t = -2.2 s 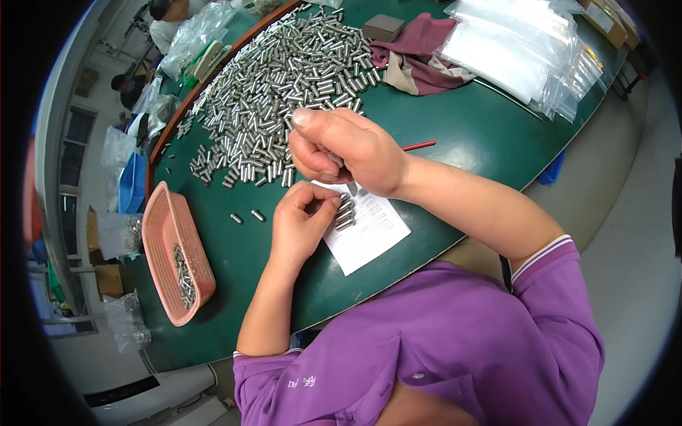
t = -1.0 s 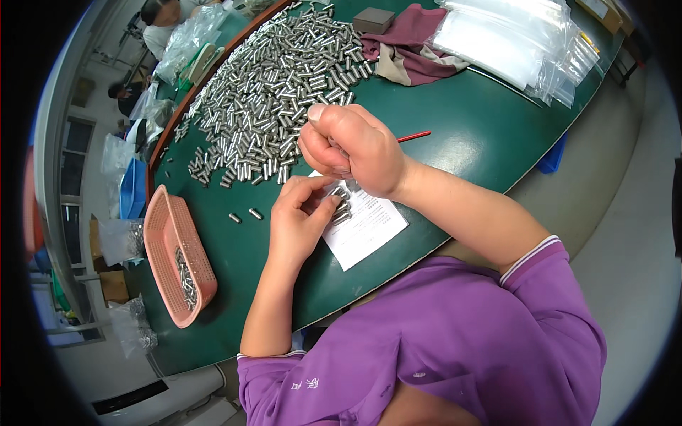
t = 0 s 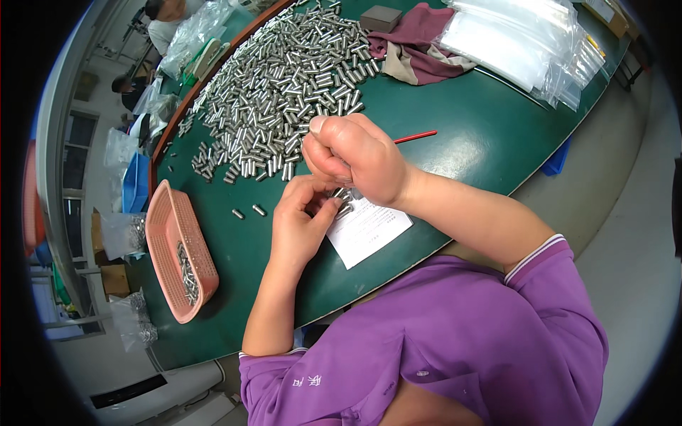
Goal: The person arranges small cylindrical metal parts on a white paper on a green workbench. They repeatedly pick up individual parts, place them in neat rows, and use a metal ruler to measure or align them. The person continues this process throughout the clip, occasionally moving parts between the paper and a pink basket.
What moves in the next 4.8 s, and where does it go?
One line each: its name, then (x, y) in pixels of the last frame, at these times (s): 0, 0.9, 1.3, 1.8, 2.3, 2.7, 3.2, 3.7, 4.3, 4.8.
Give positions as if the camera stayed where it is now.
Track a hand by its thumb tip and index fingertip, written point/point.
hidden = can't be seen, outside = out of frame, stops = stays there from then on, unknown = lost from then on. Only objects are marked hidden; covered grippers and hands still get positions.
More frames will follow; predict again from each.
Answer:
metal ruler gauge with pink wrapping: (356, 194) (354, 194) (350, 202) (383, 157) (404, 127) (417, 110) stops
bunch of steel pins: (344, 202) (340, 194) (338, 198) (342, 201) (336, 207) (336, 211) (338, 222) (335, 222) (329, 208) (326, 203)
left hand: (336, 202)/(333, 187) (340, 212)/(332, 205) (342, 212)/(335, 209) (343, 208)/(335, 198) (346, 223)/(323, 169) (350, 229)/(326, 171) (348, 237)/(329, 175) (348, 235)/(325, 174) (345, 222)/(315, 165) (343, 218)/(310, 162)
right hand: (315, 117)/(349, 169) (325, 107)/(353, 164) (320, 121)/(349, 179) (300, 137)/(330, 186) (379, 116)/(392, 110) (375, 189)/(370, 184) (380, 207)/(376, 201) (377, 209)/(359, 195) (372, 191)/(350, 179) (367, 181)/(345, 175)

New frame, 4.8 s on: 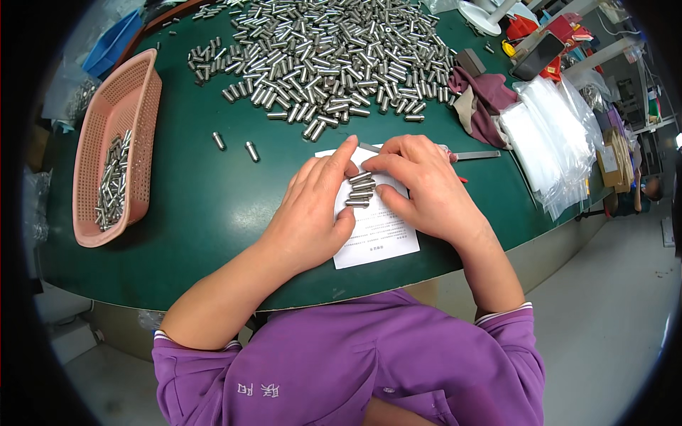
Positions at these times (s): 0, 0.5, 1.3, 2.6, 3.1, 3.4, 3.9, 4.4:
bunch of steel pins: (360, 190) (359, 206) (359, 210) (369, 226) (364, 200) (364, 167) (342, 178) (319, 186)
left hand: (341, 210)/(354, 136) (341, 232)/(349, 165) (345, 225)/(357, 156) (351, 233)/(371, 200) (343, 209)/(348, 198) (322, 165)/(328, 158) (318, 154)/(340, 165) (318, 159)/(336, 168)
right hand: (389, 188)/(375, 170) (386, 214)/(377, 192) (382, 223)/(373, 194) (378, 233)/(381, 223) (386, 208)/(387, 194) (407, 153)/(391, 142) (379, 160)/(362, 158) (361, 202)/(361, 178)

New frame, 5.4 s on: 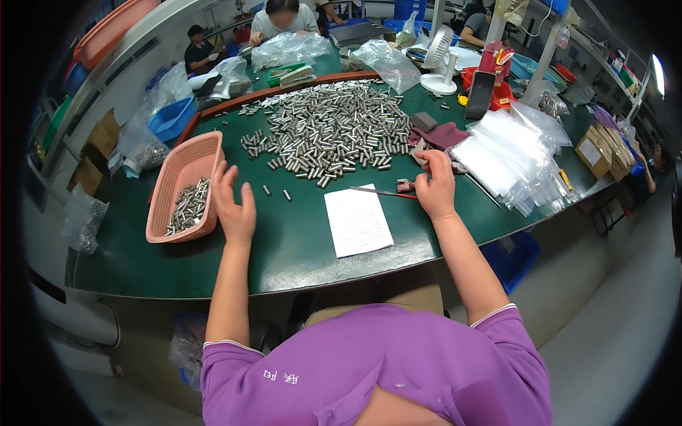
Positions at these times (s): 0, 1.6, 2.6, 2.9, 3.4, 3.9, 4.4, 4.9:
bunch of steel pins: hidden hidden (355, 157) (356, 175) (359, 219) stops
left hand: (245, 185)/(234, 167) (266, 206)/(265, 189) (273, 210)/(272, 188) (334, 238)/(332, 197) (347, 240)/(351, 199) (350, 237)/(354, 195) (356, 238)/(358, 200) (351, 237)/(350, 217)
right hand: (426, 172)/(421, 154) (384, 145)/(378, 126) (366, 152)/(360, 145) (359, 224)/(351, 219) (380, 223)/(365, 205) (373, 210)/(362, 199) (378, 229)/(371, 221) (367, 219)/(363, 206)

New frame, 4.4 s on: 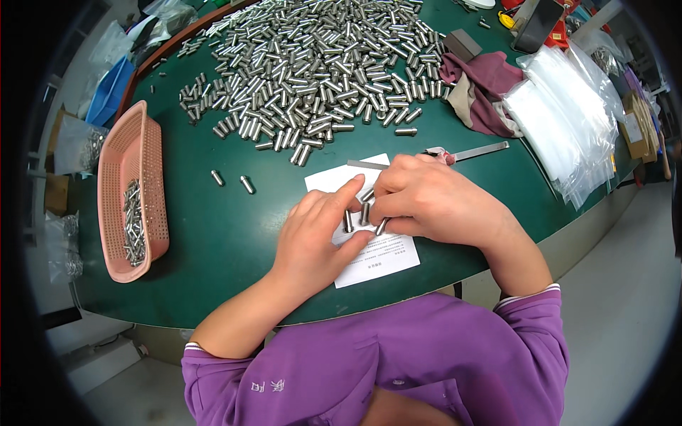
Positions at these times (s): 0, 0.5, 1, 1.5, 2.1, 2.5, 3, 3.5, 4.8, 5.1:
red-handled flat metal file: (373, 165) (373, 165) (373, 165) (373, 165) (373, 165) (373, 165) (373, 165) (373, 165) (377, 162) (361, 197)
single steel pin: hidden hidden hidden (348, 220) (355, 218) (355, 218) (352, 219) (338, 203) (333, 197) (334, 198)
left hand: (360, 235)/(362, 184) (353, 235)/(350, 212) (351, 238)/(348, 177) (340, 239)/(339, 169) (339, 239)/(339, 170) (347, 240)/(339, 170) (349, 238)/(341, 172) (339, 219)/(314, 160) (336, 213)/(331, 181) (340, 216)/(333, 183)
right hand: (394, 227)/(384, 220) (377, 214)/(370, 194) (388, 213)/(380, 197) (385, 221)/(366, 197) (394, 189)/(377, 177) (391, 193)/(374, 181) (391, 197)/(373, 184) (436, 141)/(436, 130) (394, 166)/(397, 160) (377, 192)/(385, 186)

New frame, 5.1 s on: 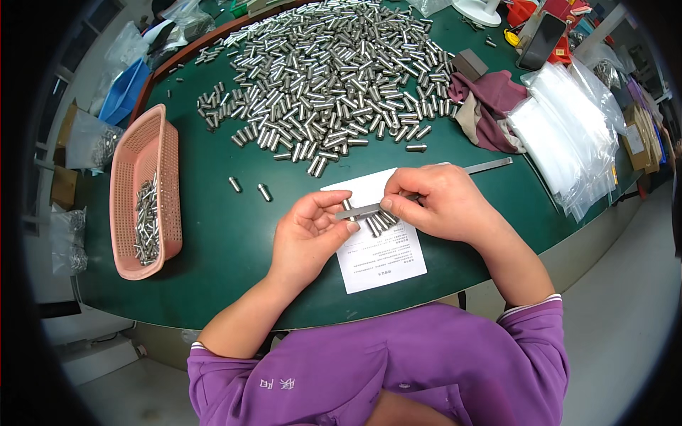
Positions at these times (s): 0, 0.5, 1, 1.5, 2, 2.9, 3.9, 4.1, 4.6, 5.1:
red-handled flat metal file: (375, 208) (357, 222) (355, 222) (396, 189) (355, 222) (366, 215) (392, 158) (389, 162) (386, 165) (378, 175)
single steel pin: (348, 209) (357, 214) (357, 214) (344, 209) (355, 213) (354, 211) (325, 195) (325, 195) (334, 199) (337, 206)
left hand: (353, 226)/(347, 195) (358, 233)/(354, 199) (355, 232)/(352, 199) (348, 229)/(344, 194) (354, 229)/(349, 195) (354, 230)/(348, 195) (322, 200)/(321, 188) (321, 201)/(320, 190) (327, 201)/(333, 183) (332, 207)/(339, 190)
right hand: (389, 204)/(396, 199) (377, 214)/(387, 210) (373, 214)/(384, 207) (401, 193)/(412, 188) (379, 205)/(391, 201) (375, 216)/(388, 191) (404, 161)/(414, 148) (401, 165)/(411, 151) (397, 168)/(408, 153) (389, 177)/(399, 164)

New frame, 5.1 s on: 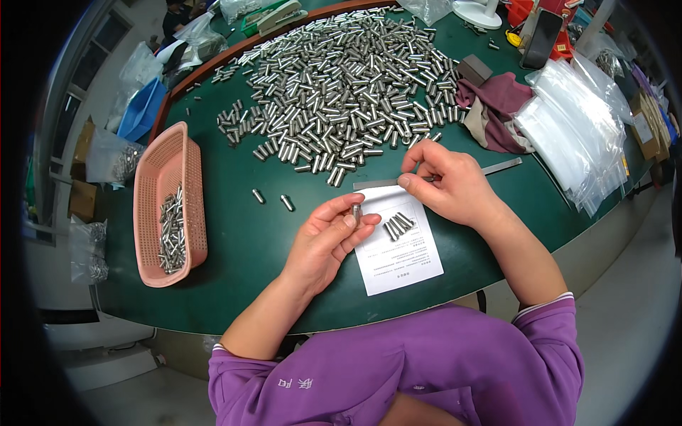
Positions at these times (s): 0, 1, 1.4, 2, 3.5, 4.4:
red-handled flat metal file: (392, 182) (364, 219) (375, 210) (393, 196) (415, 151) (401, 202)
single steel pin: (356, 213) (370, 219) (363, 220) (355, 217) (358, 219) (381, 238)
left hand: (351, 215)/(357, 198) (362, 225)/(362, 208) (357, 222)/(359, 206) (351, 220)/(352, 202) (360, 230)/(357, 205) (360, 239)/(371, 236)
right hand: (403, 184)/(412, 171) (380, 214)/(393, 204) (384, 208)/(401, 200) (401, 197)/(417, 191) (426, 152)/(439, 151) (412, 211)/(400, 187)

